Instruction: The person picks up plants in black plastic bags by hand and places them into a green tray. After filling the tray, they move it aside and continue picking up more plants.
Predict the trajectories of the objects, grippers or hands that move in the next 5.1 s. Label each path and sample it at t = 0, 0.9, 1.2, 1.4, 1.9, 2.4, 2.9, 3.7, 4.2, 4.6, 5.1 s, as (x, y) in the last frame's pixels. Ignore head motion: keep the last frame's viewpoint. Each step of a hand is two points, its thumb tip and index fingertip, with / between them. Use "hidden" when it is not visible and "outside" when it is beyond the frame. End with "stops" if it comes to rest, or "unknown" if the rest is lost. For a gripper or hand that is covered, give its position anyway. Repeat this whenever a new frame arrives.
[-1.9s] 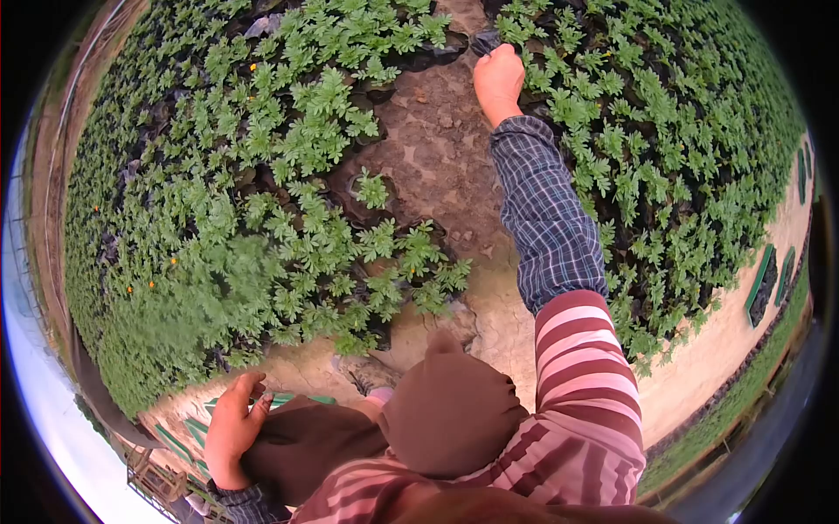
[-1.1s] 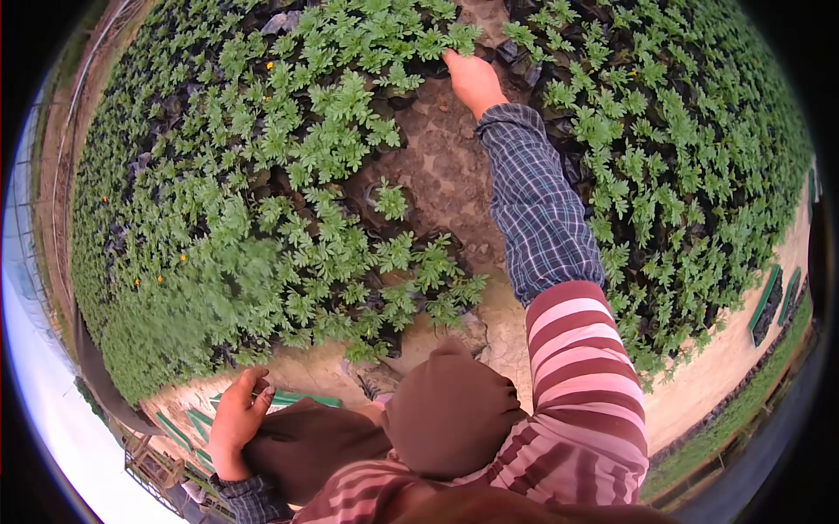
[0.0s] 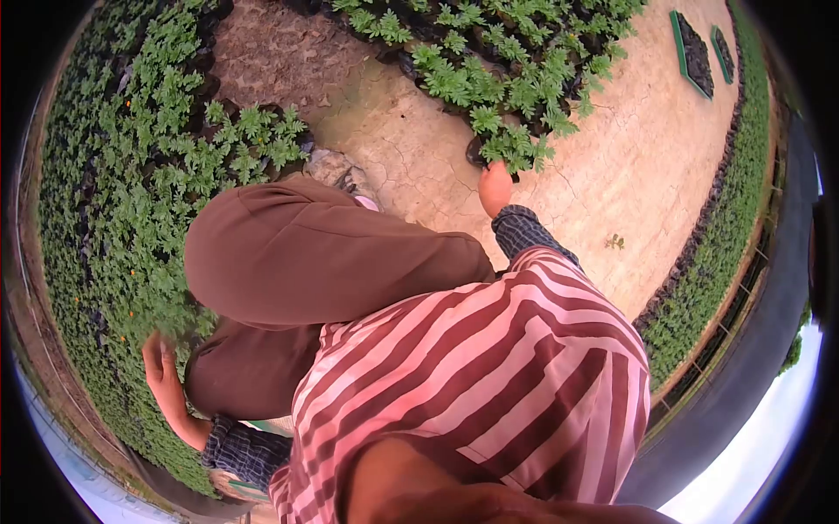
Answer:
leafy seedlings in black bags: (498, 144) (480, 148) (480, 148) (480, 148) hidden hidden hidden hidden hidden hidden hidden
leafy seedlings in black bags: (291, 139) (288, 139) (320, 124) (389, 130) hidden hidden hidden hidden hidden hidden hidden
leafy seedling in black bag: (257, 124) (257, 124) (257, 124) (257, 124) (257, 124) (260, 121) (374, 81) hidden hidden hidden hidden
leafy seedlings in black bags: hidden hidden hidden hidden (204, 151) (204, 151) (204, 151) (241, 111) hidden hidden hidden
left hand: (162, 347)/(157, 333) (180, 386)/(182, 376) (186, 390)/(187, 380) (186, 389)/(188, 380) (183, 385)/(184, 377) (179, 377)/(181, 369) (180, 378)/(181, 371) (176, 369)/(179, 363) (169, 351)/(169, 345) (165, 337)/(163, 332) (158, 320)/(156, 316)
right hand: (483, 170)/(488, 167) (304, 128)/(301, 122) (332, 127)/(329, 119) (409, 127)/(398, 116) (331, 125)/(325, 108) (287, 128)/(284, 126) (393, 86)/(386, 81) (284, 102)/(284, 96) (257, 80)/(253, 72) (219, 96)/(216, 95) (226, 81)/(221, 79)

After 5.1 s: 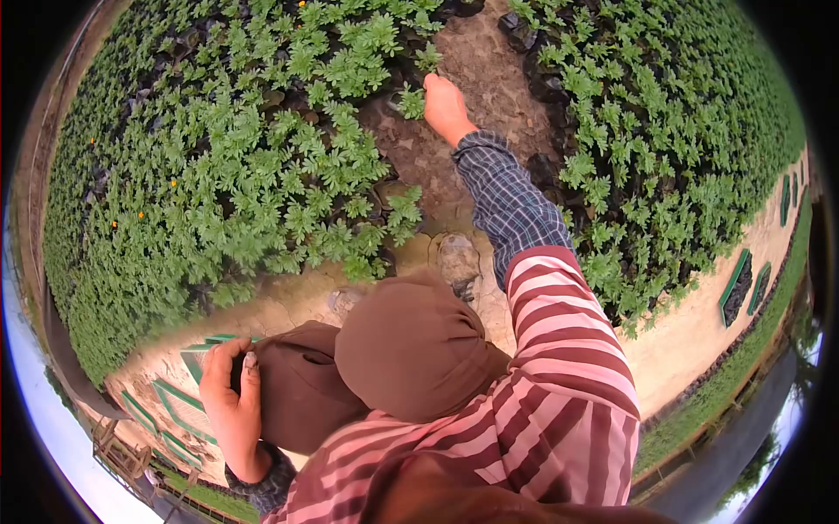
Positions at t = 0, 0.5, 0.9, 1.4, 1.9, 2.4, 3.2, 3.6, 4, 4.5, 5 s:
small seedling in black bag: (410, 102) (526, 111) (537, 117) hidden hidden hidden hidden hidden hidden hidden hidden
leafy seedlings in black bags: hidden (375, 40) (386, 35) (465, 72) (515, 86) stops
leafy seedlings in black bags: hidden hidden (364, 71) (364, 71) (364, 71) (425, 112) (534, 338) (540, 344) (542, 346) stops
leafy seedlings in black bags: (402, 210) (402, 210) (402, 210) (402, 210) (402, 210) (402, 210) (402, 210) (402, 210) (399, 213) (438, 205) (530, 299)
left hand: (250, 359)/(245, 347) (255, 357)/(250, 344) (266, 337)/(255, 324) (260, 330)/(253, 317) (263, 324)/(257, 313) (258, 349)/(255, 336) (232, 411)/(225, 391) (234, 455)/(231, 443) (228, 433)/(225, 425) (220, 438)/(217, 427) (222, 447)/(222, 437)
right hand: (433, 94)/(429, 87) (542, 109)/(540, 100) (400, 47)/(412, 43) (485, 68)/(483, 60) (398, 61)/(391, 45) (444, 121)/(439, 109) (545, 342)/(544, 332) (546, 337)/(543, 327) (426, 225)/(421, 204) (457, 205)/(454, 196) (545, 300)/(541, 285)

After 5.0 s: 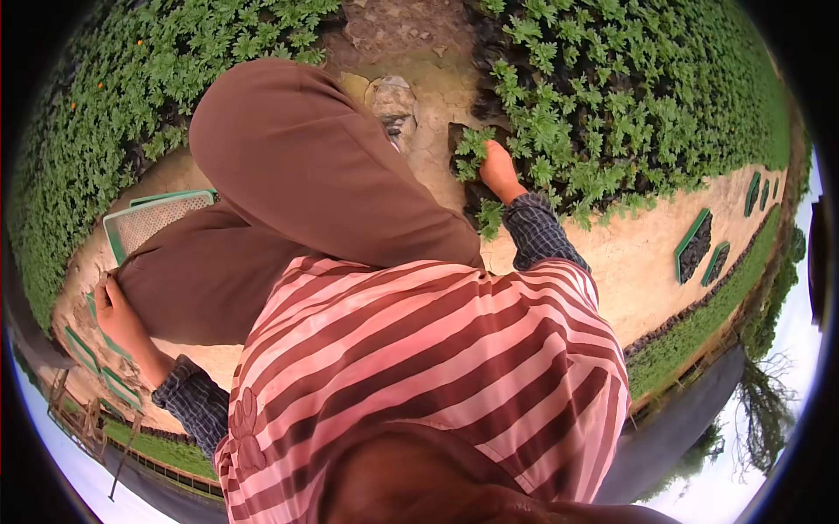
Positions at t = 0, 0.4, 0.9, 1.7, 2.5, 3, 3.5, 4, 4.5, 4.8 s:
small seedling in black bag: hidden (326, 12) (328, 23) (452, 93) (463, 104) (463, 104) (463, 104) (463, 104) hidden hidden
leafy seedlings in black bags: hidden (292, 58) (292, 58) (292, 58) (278, 66) (309, 46) (458, 52) (466, 48) (468, 43) (469, 40)
left hand: (107, 278)/(112, 272) (106, 278)/(111, 272) (106, 269)/(112, 267) (107, 274)/(112, 272) (106, 269)/(111, 267) (104, 264)/(111, 263) (103, 258)/(109, 257) (103, 261)/(108, 258) (104, 256)/(107, 252) (103, 248)/(106, 245)
right hand: (487, 159)/(482, 142) (471, 118)/(468, 112) (319, 51)/(321, 44) (467, 103)/(464, 97) (306, 75)/(300, 71) (328, 54)/(320, 42) (472, 73)/(460, 57) (479, 68)/(478, 69) (432, 43)/(432, 40) (403, 25)/(405, 19)

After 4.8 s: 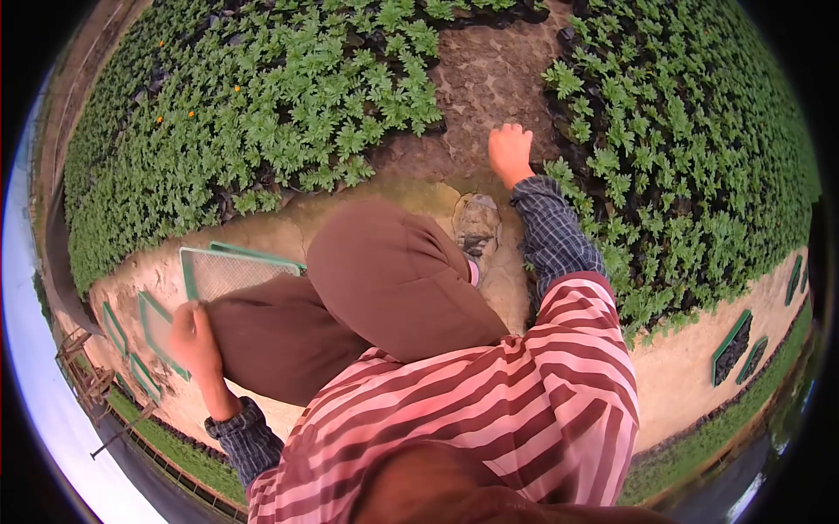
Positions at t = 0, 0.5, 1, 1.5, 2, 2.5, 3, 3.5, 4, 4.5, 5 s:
leafy seedling in black bag: (421, 114) (419, 100) (544, 134) (543, 132) (543, 132) hidden hidden hidden hidden hidden hidden
leafy seedling in black bag: hidden hidden hidden hidden (532, 1) (532, 1) (535, 8) (565, 4) hidden hidden hidden
left hand: (197, 307)/(198, 303) (215, 276)/(216, 277) (219, 261)/(219, 263) (224, 265)/(222, 263) (318, 126)/(319, 100) (284, 138)/(285, 135) (276, 173)/(278, 173) (286, 151)/(288, 153) (289, 156)/(290, 159) (290, 163)/(292, 166) (290, 168)/(293, 169)
right hand: (497, 144)/(499, 137) (436, 110)/(435, 103) (554, 139)/(551, 131) (606, 46)/(606, 43) outside (547, 9)/outside (545, 16)/(538, 9) (573, 15)/(569, 4) outside outside outside

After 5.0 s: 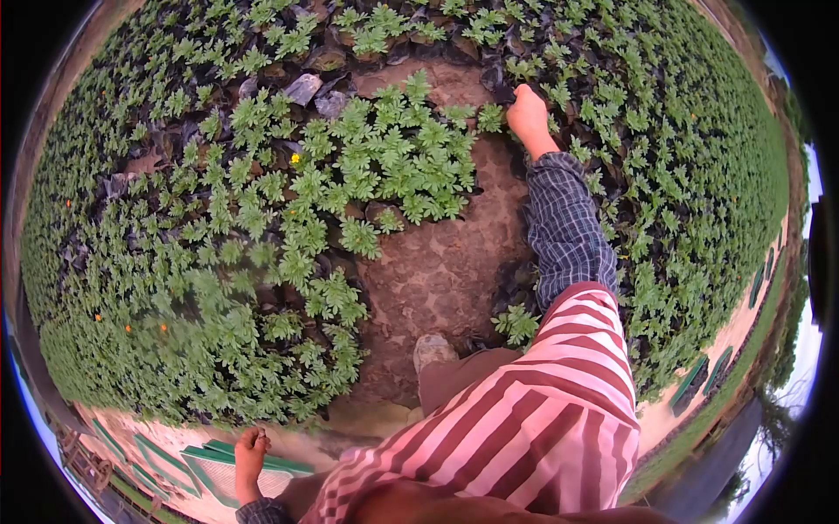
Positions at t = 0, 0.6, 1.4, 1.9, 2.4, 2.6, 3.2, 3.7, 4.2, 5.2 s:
leafy seedling in black bag: (456, 118) (456, 118) (454, 122) (480, 114) (491, 123) (491, 123) hidden hidden hidden hidden
leafy seedling in black bag: hidden hidden hidden (455, 173) (451, 181) (452, 179) (505, 175) (505, 191) hidden hidden
leafy seedling in black bag: hidden hidden hidden hidden hidden hidden (418, 196) (419, 196) (520, 233) hidden
leafy seedling in black bag: hidden hidden hidden hidden hidden hidden hidden hidden (432, 128) (421, 146)
right hand: (517, 101)/(518, 92) (485, 91)/(484, 89) (465, 138)/(462, 125) (500, 121)/(495, 110) (461, 207)/(468, 188) (459, 205)/(463, 189) (529, 170)/(526, 158) (435, 201)/(437, 194) (527, 245)/(520, 233) (448, 142)/(440, 127)

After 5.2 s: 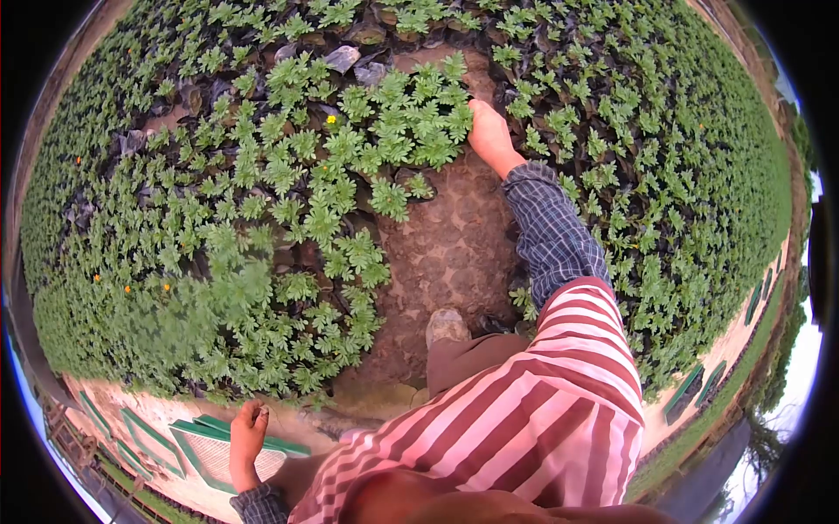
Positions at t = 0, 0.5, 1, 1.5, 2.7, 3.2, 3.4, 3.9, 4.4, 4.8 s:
leafy seedling in black bag: (455, 121) (487, 140) (487, 140) (487, 140) (487, 140) (487, 140) hidden hidden hidden hidden
small seedling in black bag: (451, 69) (451, 69) (451, 69) (432, 71) (482, 114) (478, 106) (466, 98) (479, 99) stops
leafy seedling in black bag: hidden hidden hidden hidden (428, 121) (428, 121) (428, 121) (422, 120) (479, 180) hidden
right hand: (477, 122)/(471, 107) (478, 85)/(476, 75) (438, 92)/(446, 89) (451, 80)/(446, 75) (497, 115)/(495, 106) (502, 119)/(494, 114) (478, 99)/(473, 91) (439, 114)/(435, 109) (486, 175)/(483, 160) (473, 171)/(475, 160)

